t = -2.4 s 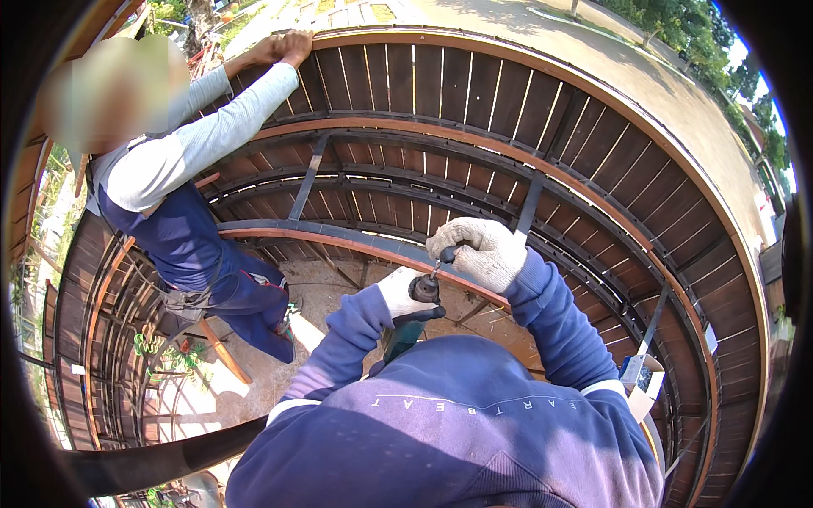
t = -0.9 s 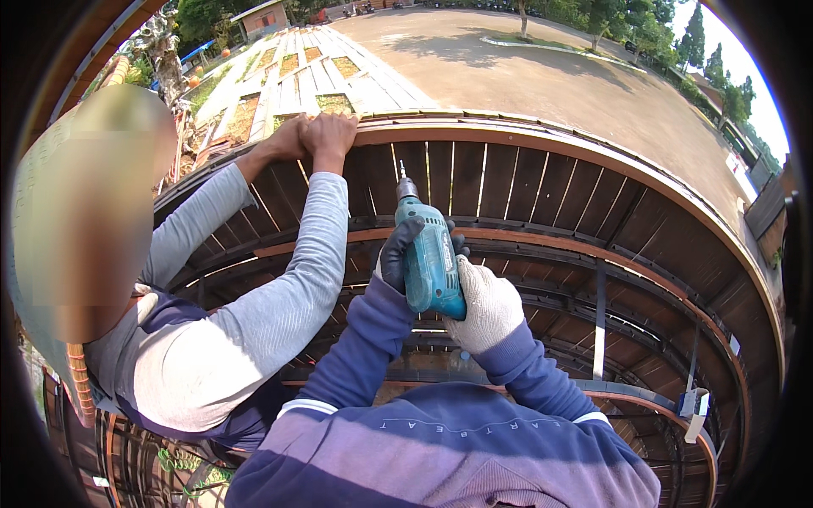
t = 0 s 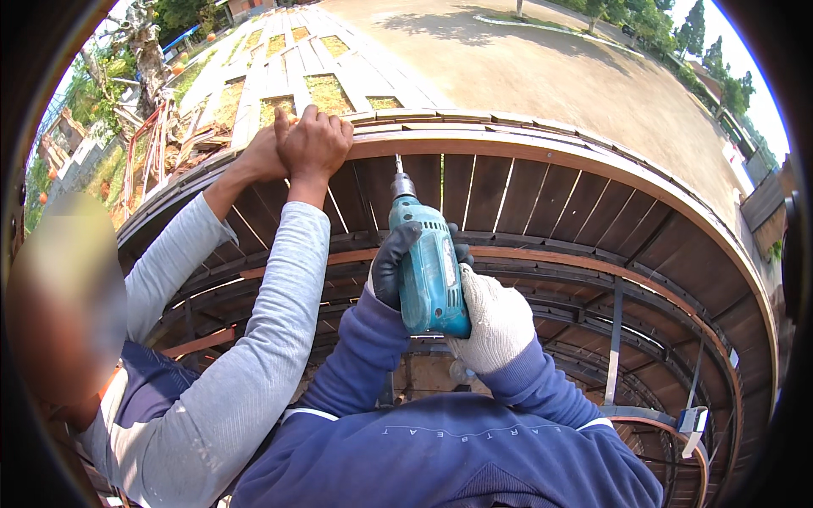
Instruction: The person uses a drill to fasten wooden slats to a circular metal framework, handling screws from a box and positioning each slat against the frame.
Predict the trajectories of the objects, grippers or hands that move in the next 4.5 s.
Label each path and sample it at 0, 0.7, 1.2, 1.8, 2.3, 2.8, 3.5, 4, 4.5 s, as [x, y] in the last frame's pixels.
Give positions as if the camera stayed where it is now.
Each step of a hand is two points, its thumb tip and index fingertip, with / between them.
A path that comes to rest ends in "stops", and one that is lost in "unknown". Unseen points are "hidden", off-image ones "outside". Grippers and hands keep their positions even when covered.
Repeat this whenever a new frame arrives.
teal electric drill: [429, 267] [427, 265] [427, 265] [423, 260] [419, 252] [421, 249] [416, 242] [434, 375] [397, 387]
small metal screw: [399, 160] [396, 152] [396, 148] [393, 144] [391, 144] [389, 145] [391, 150] hidden hidden
left hand: [406, 226]/[449, 223] [410, 229]/[442, 216] [411, 229]/[437, 209] [410, 222]/[434, 204] [405, 216]/[438, 203] [402, 210]/[434, 193] [406, 214]/[440, 198] [404, 334]/[428, 323] [380, 354]/[399, 347]
right hand: [450, 326]/[465, 268] [450, 345]/[464, 272] [437, 346]/[447, 294] [432, 333]/[444, 286] [420, 334]/[443, 278] [435, 324]/[446, 278] [447, 304]/[464, 273] [461, 422]/[458, 385] [593, 379]/[617, 363]

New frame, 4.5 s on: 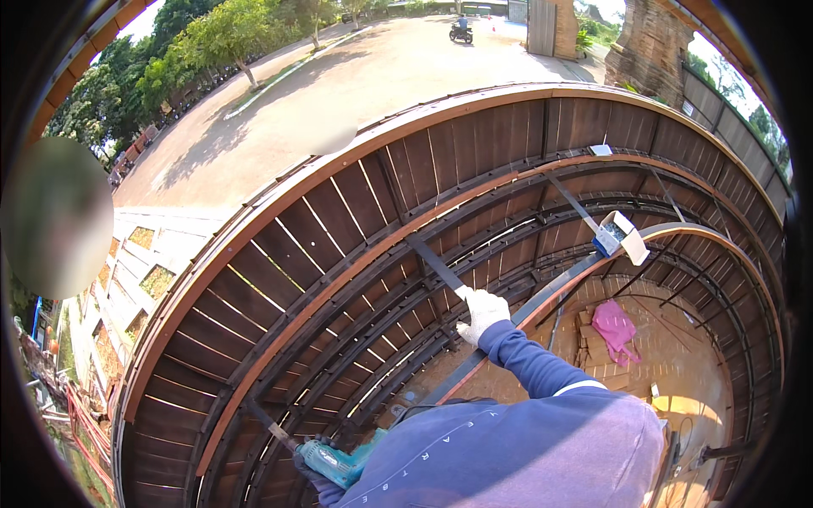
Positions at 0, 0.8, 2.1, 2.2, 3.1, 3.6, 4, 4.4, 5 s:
teal electric drill: [333, 464] [358, 459] [376, 448] [377, 448] [380, 436] [381, 440] [381, 438] [383, 443] [460, 470]
left hand: [296, 453]/[307, 438] [320, 455]/[327, 438] [331, 443]/[343, 423] [332, 443]/[343, 424] [339, 433]/[348, 413] [339, 435]/[347, 416] [340, 433]/[348, 413] [342, 438]/[348, 419] [477, 460]/[452, 448]
right hand: [461, 323]/[468, 292] [465, 311]/[469, 281] [604, 234]/[599, 228] [605, 234]/[600, 229] [605, 213]/[605, 211] [602, 223]/[600, 220] [606, 217]/[606, 217] [607, 180]/[605, 177] [458, 416]/[438, 422]

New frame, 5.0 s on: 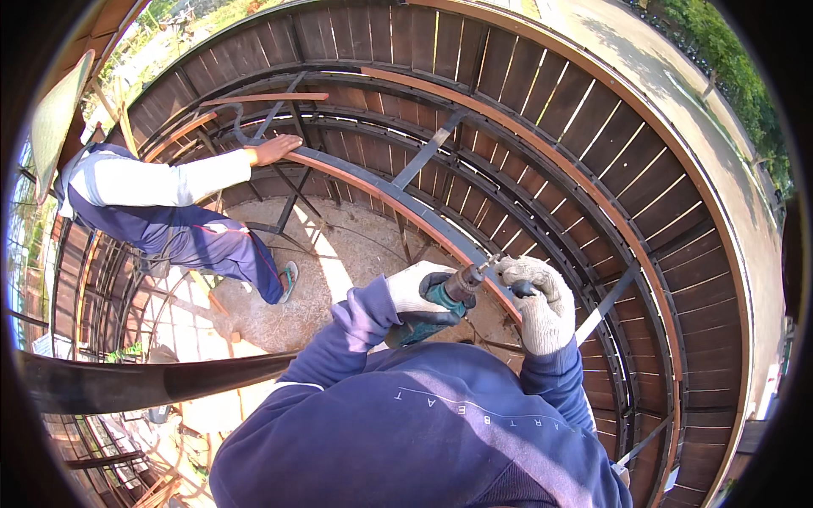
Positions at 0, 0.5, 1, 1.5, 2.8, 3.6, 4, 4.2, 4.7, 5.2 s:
teal electric drill: [438, 305] [336, 279] [317, 232] [338, 175] [395, 48] [404, 45] [405, 45] [404, 45] stops
small metal screw: [498, 257] [347, 229] [329, 187] [379, 131] outside outside stops
left hand: [452, 322]/[466, 296] [347, 299]/[356, 269] [319, 253]/[337, 231] [340, 185]/[368, 176] [413, 16]/[426, 29] [421, 16]/[435, 28] [423, 17]/[435, 29] [422, 16]/[434, 28] [408, 17]/[433, 26] [409, 18]/[431, 27]
right hand: [524, 294]/[514, 274] [367, 228]/[357, 213] [344, 186]/[342, 176] [395, 135]/[389, 114] [386, 77]/[411, 38] [392, 71]/[422, 37] [393, 72]/[423, 37] [392, 71]/[423, 37] [385, 74]/[419, 38] [382, 72]/[420, 38]

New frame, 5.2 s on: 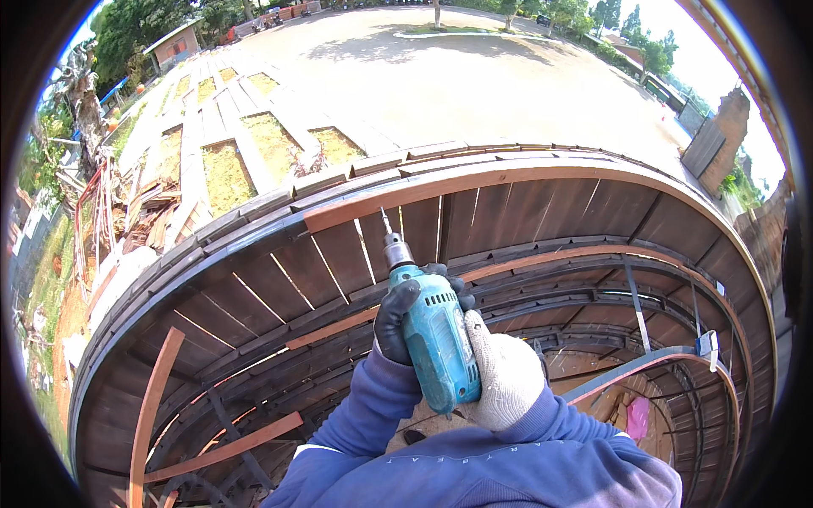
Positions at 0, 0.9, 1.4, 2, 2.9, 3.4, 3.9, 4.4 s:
teal electric drill: [438, 338] [446, 327] [445, 325] [446, 322] [446, 327] [493, 379] [605, 384] [603, 402]
left hand: [408, 285]/[442, 272] [412, 271]/[446, 256] [407, 267]/[445, 255] [411, 270]/[447, 253] [410, 284]/[453, 256] [473, 312]/[494, 317] [338, 215]/[330, 180] [345, 212]/[331, 178]
right hand: [458, 392]/[474, 314] [467, 382]/[482, 298] [465, 382]/[482, 295] [475, 371]/[481, 292] [472, 389]/[484, 297] [507, 418]/[524, 354] [592, 426]/[592, 391] [587, 441]/[589, 410]

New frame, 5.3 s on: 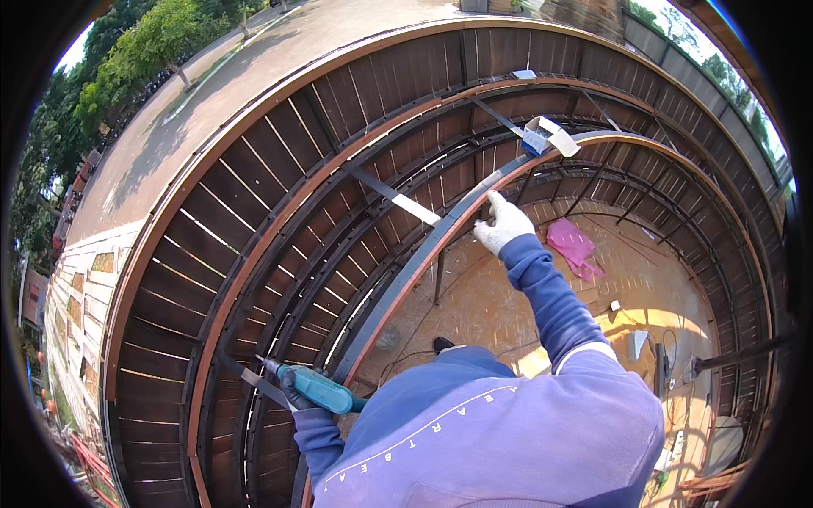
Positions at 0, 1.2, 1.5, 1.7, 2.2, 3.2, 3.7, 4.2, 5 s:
teal electric drill: [318, 390] [335, 377] [334, 379] [320, 419] [305, 496] stops
cardboard box of screws: [546, 137] [493, 148] [389, 218] [330, 291] [244, 314] [236, 281] [242, 273] [223, 289] [213, 300]
left hand: [283, 375]/[297, 368] [305, 363]/[311, 365] [307, 365]/[310, 365] [292, 410]/[296, 401] [279, 495]/[285, 483] [284, 504]/[289, 493] stops
right hand: [475, 227]/[485, 197] [509, 163]/[505, 156] [429, 230]/[416, 225] [373, 296]/[358, 294] [274, 326]/[264, 323] [256, 294]/[247, 293] [235, 314]/[231, 292] [194, 331]/[192, 304] [215, 289]/[215, 284]

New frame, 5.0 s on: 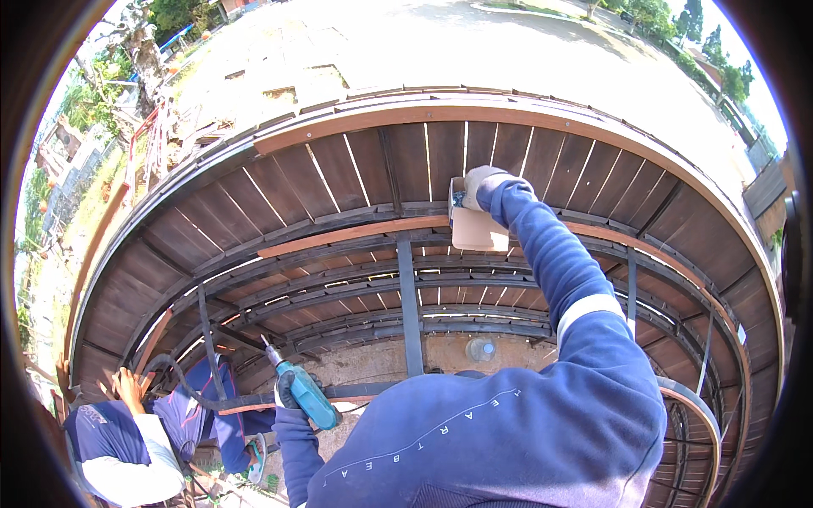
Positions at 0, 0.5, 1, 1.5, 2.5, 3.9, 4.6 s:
teal electric drill: [306, 395] [308, 392] [307, 395] [306, 391] [309, 393] [341, 389] [356, 391]
left hand: [287, 374]/[298, 368] [287, 372]/[299, 366] [287, 373]/[298, 367] [286, 371]/[299, 365] [289, 371]/[300, 365] [328, 371]/[315, 362] [353, 371]/[345, 358]
right hand: [471, 199]/[471, 193] [467, 191]/[465, 190] [465, 187]/[471, 184] [481, 176]/[473, 168] [493, 173]/[485, 162] [392, 341]/[373, 340] [330, 312]/[316, 312]

